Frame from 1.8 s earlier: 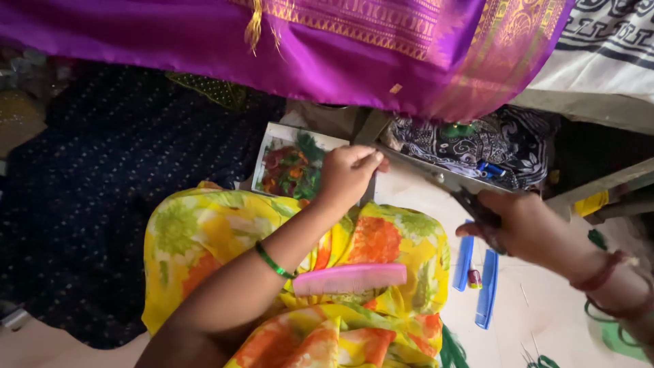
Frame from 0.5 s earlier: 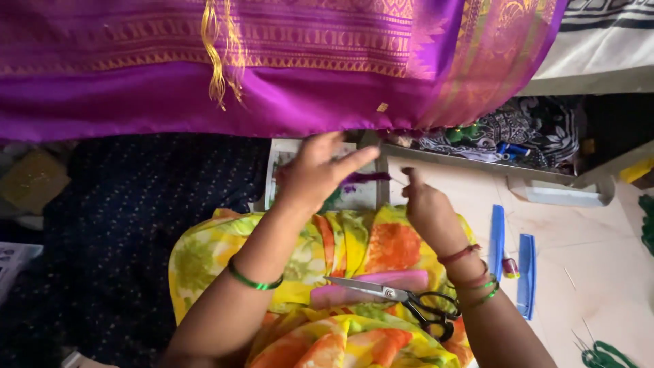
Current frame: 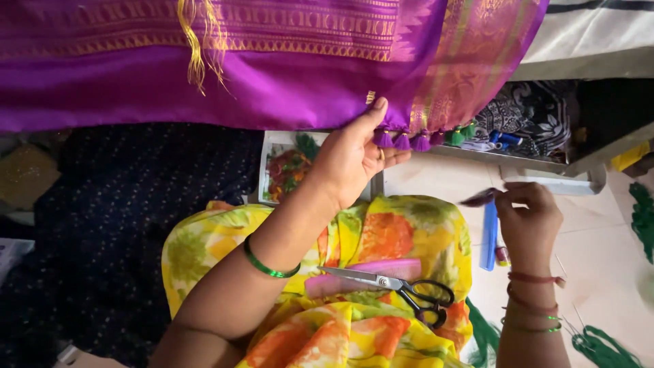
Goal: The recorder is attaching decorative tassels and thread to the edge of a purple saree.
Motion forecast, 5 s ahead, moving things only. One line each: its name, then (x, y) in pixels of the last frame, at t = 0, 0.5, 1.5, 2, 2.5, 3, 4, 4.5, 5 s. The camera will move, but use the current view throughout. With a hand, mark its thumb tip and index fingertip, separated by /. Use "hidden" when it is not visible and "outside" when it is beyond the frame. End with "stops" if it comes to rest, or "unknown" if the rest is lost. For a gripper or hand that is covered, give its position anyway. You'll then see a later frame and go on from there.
purple saree with gold border: (301, 61) (303, 65) (299, 75) (304, 75) (308, 78) (312, 75) (319, 76) (322, 76) (316, 74)
purple thread bundle with needle: (480, 197) (377, 180) (360, 186) (358, 187) (352, 186) (347, 189) (342, 184) (340, 184) (331, 184)
left hand: (380, 106)/(393, 109) (357, 130)/(368, 128) (359, 162)/(365, 162) (348, 157)/(352, 168) (347, 158)/(353, 164) (337, 156)/(344, 165) (340, 154)/(340, 153) (338, 156)/(337, 155) (336, 141)/(351, 168)
right hand: (497, 198)/(501, 198) (396, 158)/(394, 157) (388, 164)/(378, 162) (376, 164)/(372, 163) (367, 165)/(363, 163) (360, 167)/(353, 162) (356, 164)/(350, 154) (355, 163)/(349, 159) (354, 164)/(353, 155)

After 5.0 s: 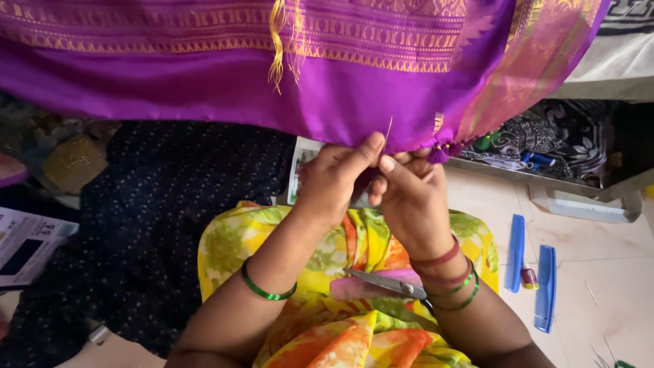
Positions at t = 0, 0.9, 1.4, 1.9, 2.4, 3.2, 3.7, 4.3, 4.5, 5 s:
pink comb: (380, 284) (380, 284) (380, 284) (380, 284) (380, 284) (380, 284) (380, 284) (380, 284) (380, 284) (366, 287)
purple saree with gold border: (360, 72) (344, 52) (351, 60) (347, 65) (350, 64) (352, 65) (349, 59) (350, 102) (357, 120) (344, 93)
purple thread bundle with needle: (366, 180) (384, 153) (416, 119) (447, 128) (436, 124) (401, 185) (369, 153) (369, 154) (356, 181) (350, 160)
left hand: (375, 138)/(386, 166) (380, 136)/(396, 147) (382, 133)/(398, 143) (388, 161)/(386, 157) (365, 162)/(354, 115) (365, 156)/(372, 142) (367, 149)/(379, 152) (374, 141)/(377, 148) (368, 142)/(372, 140) (360, 134)/(372, 146)
right hand: (391, 162)/(390, 153) (429, 123)/(437, 125) (532, 48)/(546, 60) (579, 81)/(580, 80) (550, 80)/(554, 76) (522, 199)/(494, 203) (425, 147)/(387, 145) (376, 151)/(368, 156) (387, 183)/(382, 178) (387, 295)/(375, 276)

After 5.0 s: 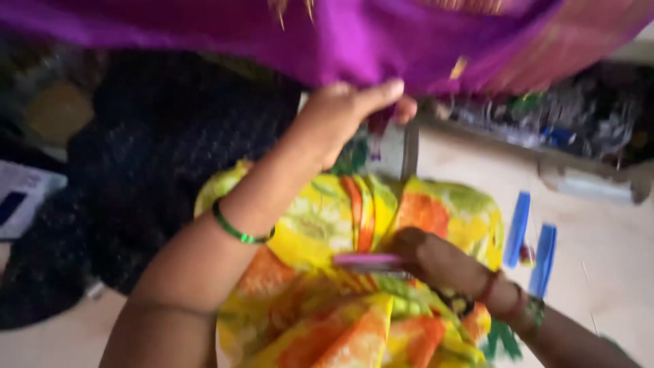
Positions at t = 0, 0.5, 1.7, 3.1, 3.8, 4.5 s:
pink comb: (378, 261) (481, 144) (484, 115) (346, 257) stops
purple saree with gold border: (383, 36) (382, 3) (380, 6) (387, 10) (382, 2) outside
purple thread bundle with needle: (380, 120) (386, 117) (381, 128) (376, 159) (414, 138) (392, 111)
left hand: (396, 89)/(407, 105) (406, 95)/(410, 106) (398, 86)/(396, 95) (386, 131)/(393, 124) (390, 114)/(396, 114) (388, 108)/(402, 115)
right hand: (397, 270)/(386, 250) (474, 152)/(450, 126) (479, 117)/(458, 99) (402, 102)/(389, 117) (435, 140)/(406, 153) (420, 108)/(390, 108)

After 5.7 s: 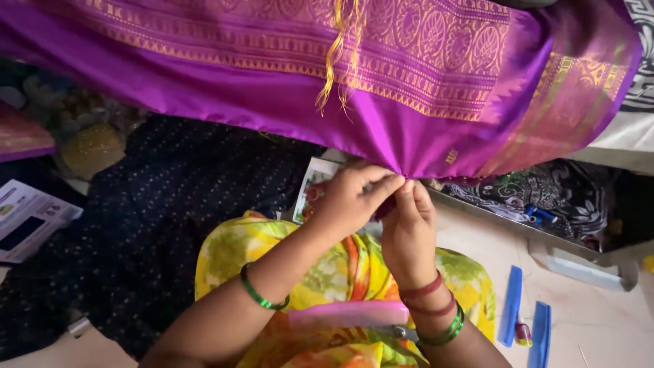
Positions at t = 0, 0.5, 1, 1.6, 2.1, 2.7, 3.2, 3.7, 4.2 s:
purple saree with gold border: (393, 92) (385, 86) (385, 86) (380, 90) (386, 99) (383, 98) (385, 96) (385, 73) (390, 82)
purple thread bundle with needle: (386, 206) (396, 192) (393, 193) (389, 193) (399, 202) (401, 194) (390, 175) (380, 157) (365, 176)
gold thread strand: hidden hidden (348, 95) (368, 134) (409, 186) (400, 206) (410, 174) (374, 156) (398, 169)
left hand: (399, 181)/(400, 176) (398, 166)/(402, 167) (382, 153)/(385, 145) (383, 158)/(395, 165) (405, 177)/(411, 185) (400, 170)/(409, 176) (405, 186)/(403, 191) (381, 168)/(385, 161) (394, 173)/(390, 169)
right hand: (408, 183)/(394, 183) (410, 190)/(415, 183) (357, 135)/(344, 134) (483, 223)/(469, 224) (424, 222)/(417, 194) (405, 220)/(406, 209) (429, 163)/(425, 160) (367, 150)/(367, 147) (401, 142)/(397, 123)

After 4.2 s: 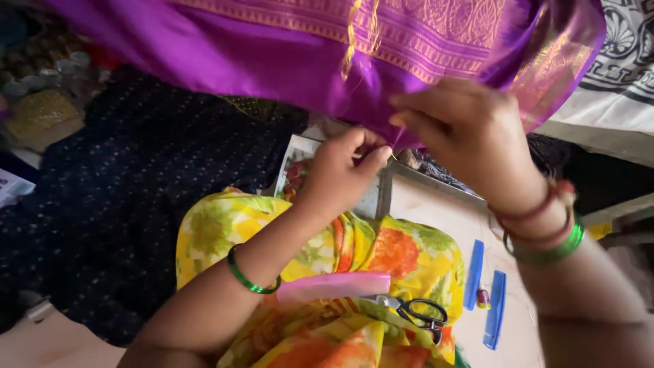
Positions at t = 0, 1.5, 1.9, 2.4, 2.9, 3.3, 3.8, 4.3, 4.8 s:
purple thread bundle with needle: (361, 153) hidden hidden (399, 144) (391, 168) (383, 154) stops
gold thread strand: (394, 146) (390, 153) (350, 113) (396, 145) (397, 149) (388, 137) (389, 141) (396, 150) (404, 148)
left hand: (388, 152)/(383, 148) (381, 159)/(381, 151) (378, 153)/(385, 139) (392, 151)/(387, 143) (401, 146)/(382, 148) (381, 131)/(377, 130) (378, 140)/(385, 132) (397, 157)/(393, 154) (402, 161)/(400, 157)
right hand: (403, 117)/(400, 97) (412, 177)/(399, 171) (384, 124)/(381, 124) (408, 146)/(402, 146) (401, 145)/(396, 146) (398, 143)/(397, 147) (397, 147)/(400, 153) (401, 144)/(407, 145) (422, 155)/(419, 146)

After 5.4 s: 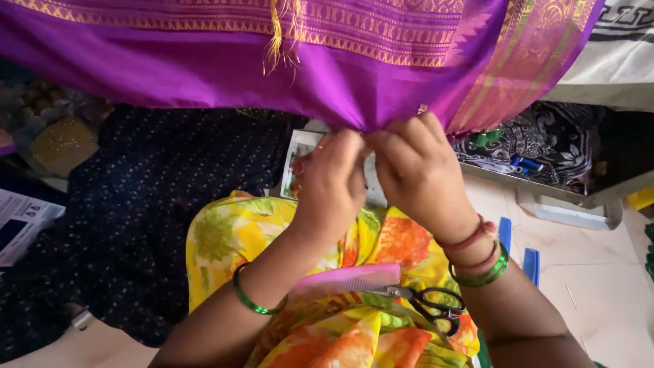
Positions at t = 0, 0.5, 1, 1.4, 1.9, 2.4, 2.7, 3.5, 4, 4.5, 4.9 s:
purple thread bundle with needle: (358, 153) (358, 153) (358, 153) (382, 154) (384, 146) (377, 152) stops
gold thread strand: (366, 143) (376, 146) (380, 150) (385, 151) (378, 131) (376, 140) (366, 139) (375, 147) (362, 144) (389, 146) (376, 140)
left hand: (354, 152)/(361, 144) (370, 152)/(365, 152) (376, 155)/(373, 155) (373, 173)/(377, 170) (380, 166)/(377, 157) (354, 149)/(360, 137) (355, 130)/(346, 131) (374, 150)/(375, 144) (364, 148)/(358, 148) (384, 149)/(380, 142) (359, 136)/(351, 135)
right hand: (383, 150)/(371, 136) (379, 145)/(380, 126) (394, 151)/(391, 141) (407, 124)/(401, 119) (392, 152)/(396, 148) (393, 141)/(396, 134) (399, 150)/(379, 140) (393, 142)/(388, 133) (380, 151)/(368, 135) (394, 164)/(393, 140) (408, 141)/(416, 141)

